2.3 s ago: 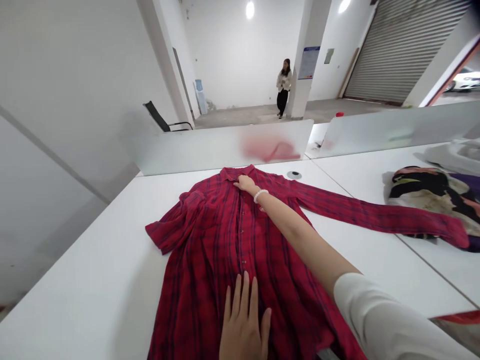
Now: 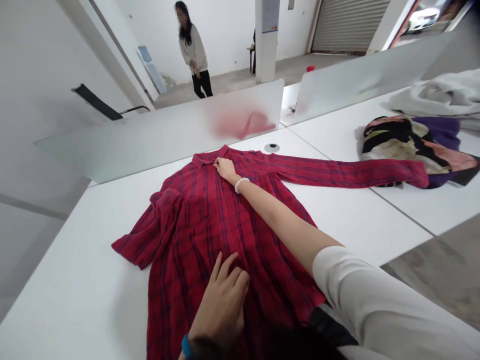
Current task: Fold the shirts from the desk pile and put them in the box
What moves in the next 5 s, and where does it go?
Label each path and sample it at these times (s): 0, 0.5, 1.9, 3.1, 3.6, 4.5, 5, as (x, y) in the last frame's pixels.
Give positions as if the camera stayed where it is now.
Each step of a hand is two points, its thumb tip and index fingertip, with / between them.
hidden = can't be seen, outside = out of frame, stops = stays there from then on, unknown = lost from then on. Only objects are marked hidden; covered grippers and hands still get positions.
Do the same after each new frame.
red plaid shirt: (225, 235) (227, 235) (235, 238) (236, 235) (237, 231) (239, 237) (234, 242)
left hand: (238, 288)/(249, 289) (243, 288)/(250, 291) (115, 261)/(129, 240) (34, 248)/(44, 245) (111, 249)/(107, 240) (166, 356)/(167, 345) unknown

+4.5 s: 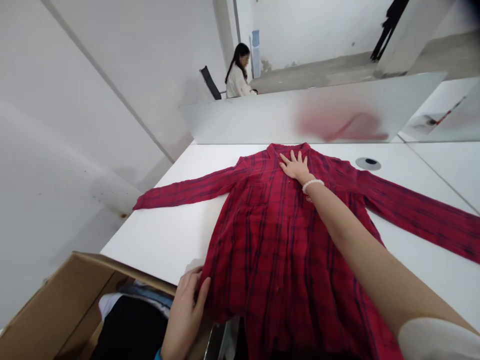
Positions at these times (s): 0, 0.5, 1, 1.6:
right hand: (280, 162)/(282, 153) (305, 155)/(302, 147) outside/(464, 359) outside

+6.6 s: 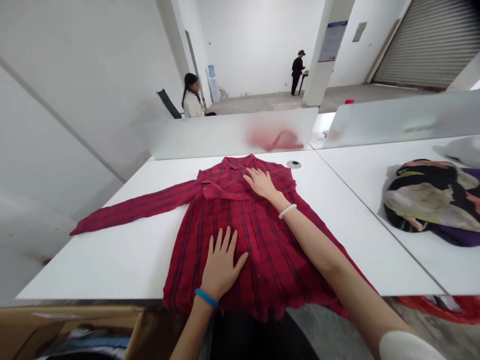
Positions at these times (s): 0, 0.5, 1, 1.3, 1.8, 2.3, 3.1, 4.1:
left hand: (246, 255)/(237, 232) (152, 228)/(158, 222) (111, 173)/(122, 176) (170, 147)/(168, 145) (255, 200)/(262, 193) (207, 188)/(209, 184) (210, 192)/(206, 191) (218, 179)/(219, 176)
right hand: (242, 178)/(245, 170) (229, 201)/(225, 191) (226, 211)/(222, 199) (233, 192)/(227, 187) (269, 165)/(250, 167) (276, 156)/(279, 152) (285, 178)/(284, 163) (269, 171)/(264, 169)

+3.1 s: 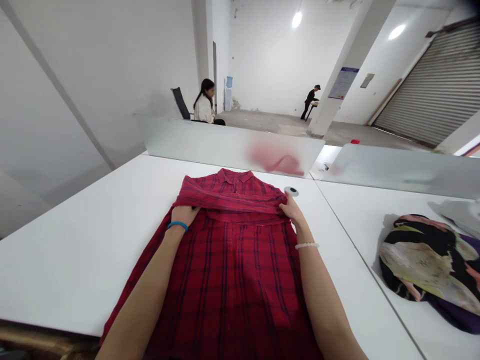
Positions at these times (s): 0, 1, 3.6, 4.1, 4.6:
red plaid shirt: (229, 255) (231, 249) (230, 274) (232, 263) (235, 251)
left hand: (198, 204)/(195, 200) (210, 192)/(212, 188) outside unknown
right hand: (281, 204)/(283, 188) (266, 195)/(261, 191) outside unknown

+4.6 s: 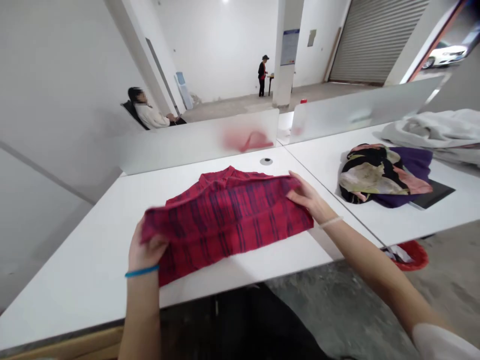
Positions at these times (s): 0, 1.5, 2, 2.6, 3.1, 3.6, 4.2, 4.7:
red plaid shirt: (229, 218) (235, 234) (237, 238) (239, 242) (240, 246) (244, 248) (206, 247) (198, 254)
left hand: (161, 219)/(171, 216) (178, 304)/(195, 278) (152, 323)/(171, 290) (254, 297)/(256, 267) (250, 308)/(259, 278) (241, 213)/(235, 202) (134, 255)/(155, 241) (170, 255)/(163, 241)
right hand: (283, 169)/(275, 176) (301, 255)/(282, 242) (324, 245)/(302, 235) (323, 285)/(320, 283) (325, 260)/(320, 254) (331, 249)/(326, 242) (209, 240)/(218, 212) (192, 322)/(180, 308)

